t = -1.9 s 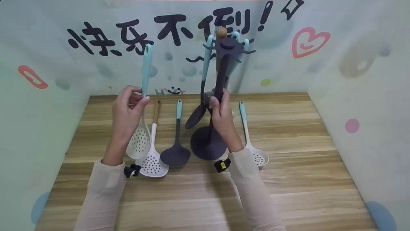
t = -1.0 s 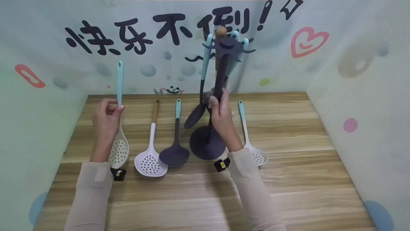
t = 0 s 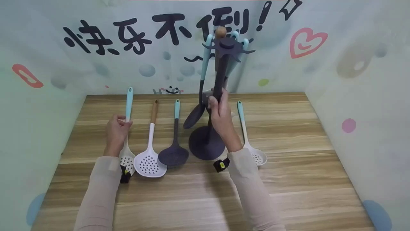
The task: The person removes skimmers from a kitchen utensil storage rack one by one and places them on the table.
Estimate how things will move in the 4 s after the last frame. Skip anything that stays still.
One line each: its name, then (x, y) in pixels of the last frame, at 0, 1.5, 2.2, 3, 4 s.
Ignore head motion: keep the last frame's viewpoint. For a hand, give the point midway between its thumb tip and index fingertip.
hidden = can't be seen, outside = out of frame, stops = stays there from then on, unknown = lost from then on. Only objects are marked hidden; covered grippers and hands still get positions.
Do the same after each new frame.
left hand: (126, 115) (142, 119) (173, 89) (202, 64) (206, 61)

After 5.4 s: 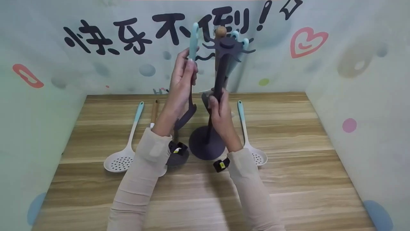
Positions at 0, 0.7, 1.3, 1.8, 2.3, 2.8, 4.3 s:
dark skimmer with teal handle: (191, 85) (154, 90) (121, 100) (106, 110) (98, 114) (93, 122) (102, 129)
left hand: (194, 52) (153, 56) (120, 64) (105, 73) (97, 79) (90, 85) (107, 103)

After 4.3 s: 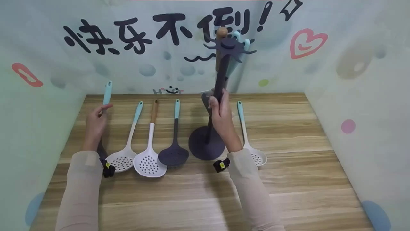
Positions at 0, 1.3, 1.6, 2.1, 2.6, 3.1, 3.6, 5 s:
dark skimmer with teal handle: (102, 128) (105, 140) stops
left hand: (107, 103) (116, 125) (116, 126) (129, 95) (176, 76) (208, 70) (224, 68) (227, 67)
right hand: (211, 89) (211, 89) (211, 89) (212, 89) (212, 89) (212, 89) (213, 88) (255, 64)

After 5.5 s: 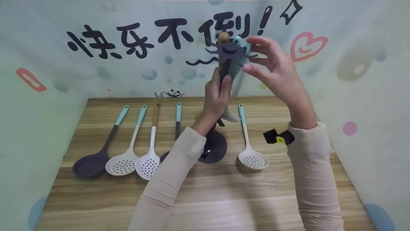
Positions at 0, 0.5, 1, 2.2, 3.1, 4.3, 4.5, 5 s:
dark skimmer with teal handle: (228, 83) (230, 85) (233, 87) (233, 97) (234, 97) (234, 99) (234, 100) (242, 104)
white skimmer with teal handle: (232, 86) (232, 87) (235, 92) (233, 99) (236, 98) stops
right hand: (245, 49) (245, 49) (243, 52) (235, 53) (242, 75) (240, 73) (240, 73) (244, 75)

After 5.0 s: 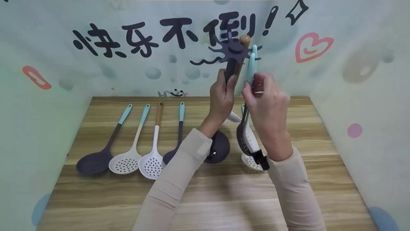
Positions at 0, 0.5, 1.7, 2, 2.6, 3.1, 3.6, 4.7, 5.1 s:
dark skimmer with teal handle: (247, 104) (237, 103) (236, 111) (240, 113) (250, 114) (265, 118) (288, 116) (284, 130) (282, 130)
right hand: (249, 75) (245, 75) (243, 79) (245, 79) (253, 78) (268, 83) (293, 81) (286, 93) (281, 99)

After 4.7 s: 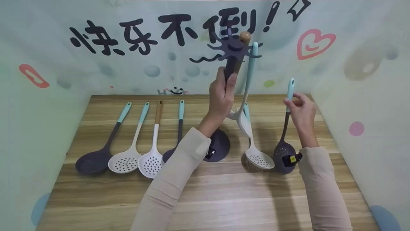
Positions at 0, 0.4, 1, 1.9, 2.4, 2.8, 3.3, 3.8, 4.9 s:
dark skimmer with teal handle: (285, 128) (283, 129) (275, 132) (269, 134) stops
right hand: (287, 91) (282, 97) (271, 102) (263, 116) (262, 127) (262, 113) (259, 86) (248, 83) (245, 88)

